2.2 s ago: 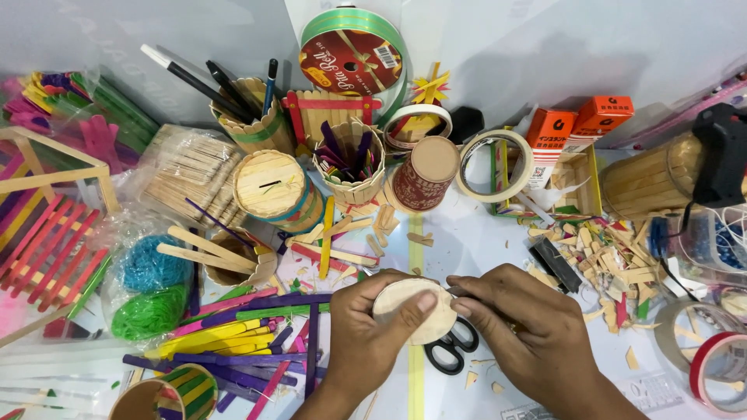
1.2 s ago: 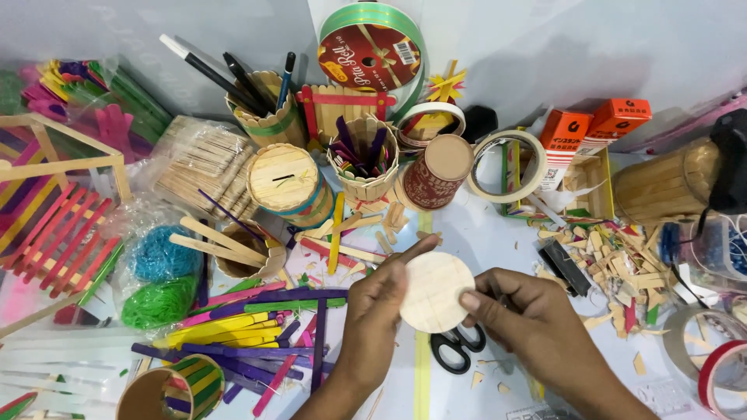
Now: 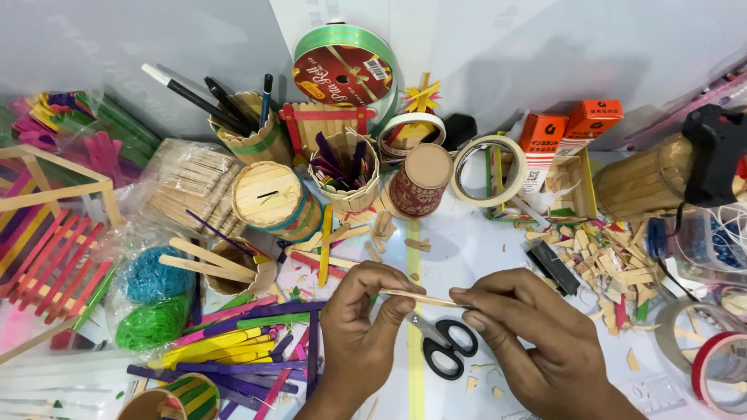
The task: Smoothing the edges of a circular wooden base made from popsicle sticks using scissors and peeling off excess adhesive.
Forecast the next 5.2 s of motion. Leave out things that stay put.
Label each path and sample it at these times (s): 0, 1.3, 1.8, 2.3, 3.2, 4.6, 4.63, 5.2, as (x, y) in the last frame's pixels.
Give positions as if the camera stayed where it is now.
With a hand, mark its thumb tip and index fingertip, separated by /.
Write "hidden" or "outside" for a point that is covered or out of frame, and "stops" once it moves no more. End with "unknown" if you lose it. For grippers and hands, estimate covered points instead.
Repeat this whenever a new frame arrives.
round popsicle-stick base: (425, 299) (412, 289) (412, 287) (411, 287) (406, 280) (402, 280) (402, 280) (412, 285)
left hand: (408, 292)/(401, 291) (374, 292)/(399, 227) (383, 296)/(399, 233) (384, 296)/(398, 233) (390, 297)/(390, 231) (409, 310)/(374, 228) (410, 310)/(375, 228) (433, 318)/(397, 231)
right hand: (471, 317)/(458, 290) (454, 318)/(443, 302) (461, 318)/(439, 305) (460, 318)/(438, 305) (461, 312)/(440, 296) (457, 314)/(443, 296) (456, 315)/(442, 296) (446, 314)/(447, 310)

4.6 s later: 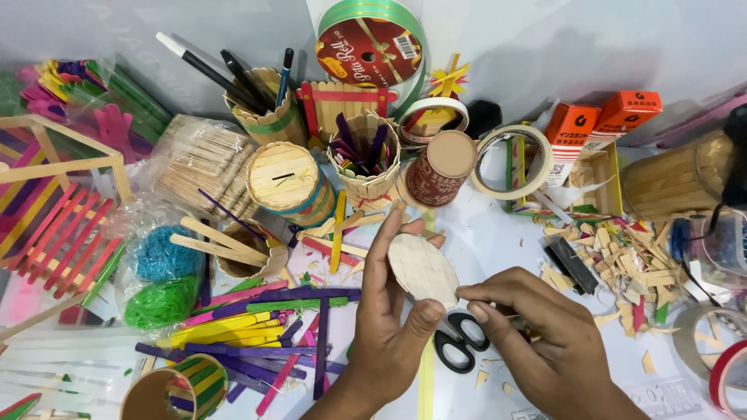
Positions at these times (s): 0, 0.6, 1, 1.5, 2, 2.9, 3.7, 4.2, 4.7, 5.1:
round popsicle-stick base: (423, 272) (433, 277) (440, 280) (428, 289) (414, 285) (412, 292) (428, 319) (407, 302) (401, 281) (384, 286)
small craft knife with yellow end: (516, 321) (515, 321) (515, 322) (535, 297) (536, 297) (537, 296) (541, 324) (535, 341) (536, 327) (521, 324)
strip of masking tape: hidden hidden (465, 311) (470, 298) (473, 290) (478, 288) (507, 269) (483, 261) hidden hidden
left hand: (433, 304)/(394, 216) (456, 312)/(418, 220) (455, 306)/(418, 214) (423, 308)/(409, 211) (384, 280)/(399, 205) (375, 276)/(415, 217) (410, 290)/(484, 285) (376, 270)/(461, 264) (361, 252)/(431, 235) (341, 255)/(416, 245)
right hand: (475, 310)/(461, 289) (464, 309)/(466, 304) (472, 310)/(475, 315) (497, 291)/(495, 297) (511, 277)/(494, 278) (487, 290)/(490, 291) (497, 271)/(508, 267) (523, 262)/(516, 244) (469, 313)/(476, 289) (470, 327)/(479, 357)

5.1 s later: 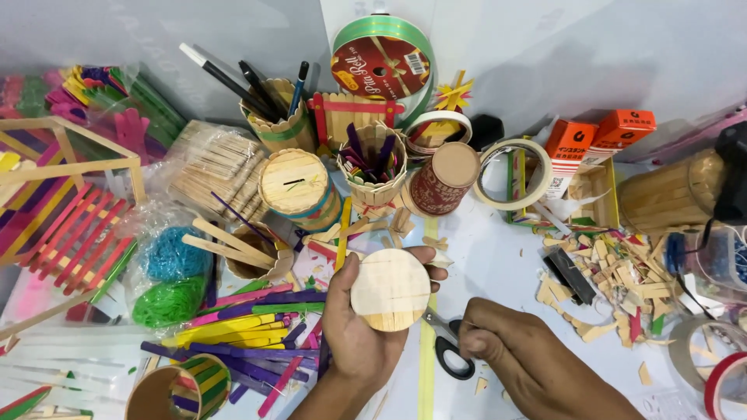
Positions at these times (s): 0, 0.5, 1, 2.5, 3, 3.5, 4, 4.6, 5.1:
round popsicle-stick base: (390, 289) (393, 293) (395, 294) (396, 295) stops
small craft knife with yellow end: (523, 328) (505, 325) (508, 326) (511, 326) (501, 334) (499, 335) (500, 337) (496, 334) (493, 332)
left hand: (349, 258)/(422, 251) (348, 259)/(426, 254) (348, 260)/(427, 255) (349, 261)/(428, 261) (356, 254)/(433, 271) stops
right hand: (474, 330)/(481, 361) (450, 330)/(438, 295) (445, 328)/(437, 293) (445, 322)/(449, 281) (466, 320)/(460, 325) (465, 320)/(460, 325) (462, 321)/(461, 336) (460, 320)/(463, 337) (455, 330)/(459, 326)

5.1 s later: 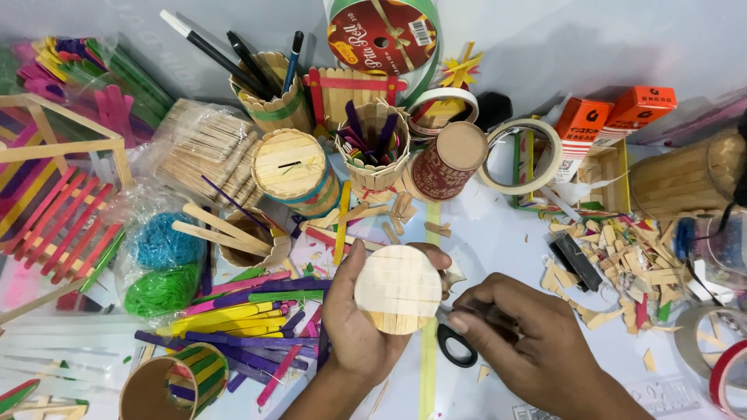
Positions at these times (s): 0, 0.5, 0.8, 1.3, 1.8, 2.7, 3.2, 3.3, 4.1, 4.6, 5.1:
round popsicle-stick base: (398, 289) (405, 287) (405, 286) (411, 293) (402, 291) (411, 291) (414, 307) (416, 309) (411, 312) (403, 303) (409, 305)
small craft knife with yellow end: (496, 322) hidden hidden hidden hidden hidden (488, 319) (487, 320) (466, 348) (484, 365) (487, 333)
left hand: (354, 243)/(438, 260) (368, 239)/(433, 256) (374, 236)/(436, 257) (385, 239)/(446, 271) (374, 241)/(437, 265) (384, 247)/(447, 268) (385, 308)/(448, 270) (390, 313)/(452, 271) (383, 309)/(445, 275) (372, 297)/(437, 267) (381, 301)/(441, 265)
right hand: (457, 320)/(460, 316) (449, 312)/(447, 301) (445, 315)/(446, 306) (453, 310)/(445, 304) (466, 318)/(447, 306) (461, 311)/(453, 293) (441, 308)/(441, 297) (444, 305)/(443, 303) (444, 326)/(450, 332) (445, 341)/(448, 346) (431, 329)/(442, 299)

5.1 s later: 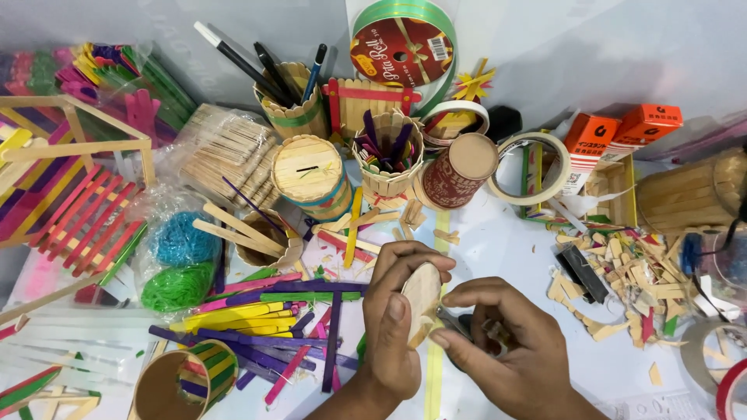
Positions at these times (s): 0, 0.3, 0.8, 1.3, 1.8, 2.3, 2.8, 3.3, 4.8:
round popsicle-stick base: (420, 304) (429, 304) (422, 294) (419, 297) (431, 314) (436, 321) (449, 325) (419, 307) (387, 301)
small craft knife with yellow end: (494, 338) (489, 334) (518, 331) (548, 329) (550, 313) (531, 328) (540, 288) hidden (500, 330)
strip of masking tape: (433, 323) (435, 321) (436, 371) (512, 291) (511, 273) (498, 300) (505, 270) (495, 262) (432, 218)
left hand: (395, 299)/(451, 268) (412, 308)/(460, 269) (410, 293)/(450, 264) (385, 260)/(461, 268) (394, 262)/(483, 285) (399, 265)/(490, 305) (431, 290)/(498, 274) (385, 251)/(480, 258) (336, 285)/(407, 229)
right hand: (438, 333)/(450, 303) (440, 324)/(440, 319) (449, 389)/(453, 382) (514, 289)/(523, 304) (512, 280)/(528, 292) (495, 299)/(526, 304) (501, 275)/(528, 293) (509, 262)/(522, 277) (444, 333)/(443, 299)

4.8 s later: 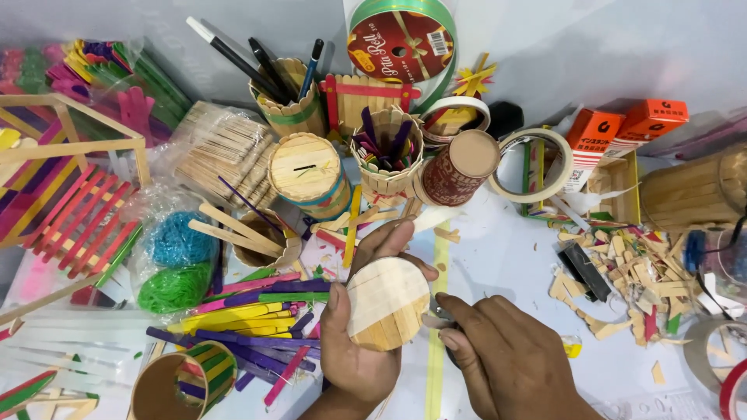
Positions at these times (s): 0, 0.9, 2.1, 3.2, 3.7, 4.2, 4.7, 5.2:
round popsicle-stick base: (388, 303) (384, 301) (387, 299) (434, 324) (427, 323) (408, 308) (451, 327) (413, 304)
small craft knife with yellow end: (502, 331) (499, 328) (500, 331) (489, 347) (497, 336) (522, 326) (539, 317) (551, 303)
strip of masking tape: (433, 218) (431, 216) (432, 220) (458, 237) (463, 240) (460, 236) (503, 266) (477, 257)
left hand: (335, 287)/(407, 229) (330, 282)/(400, 226) (329, 274)/(404, 228) (409, 339)/(452, 259) (396, 327)/(447, 252) (363, 289)/(428, 241) (431, 305)/(494, 278) (372, 257)/(456, 248)
right hand: (445, 334)/(444, 300) (459, 324)/(453, 290) (448, 328)/(444, 296) (469, 309)/(461, 324) (463, 318)/(465, 328) (479, 308)/(478, 317) (504, 269)/(504, 273) (505, 272)/(497, 260)

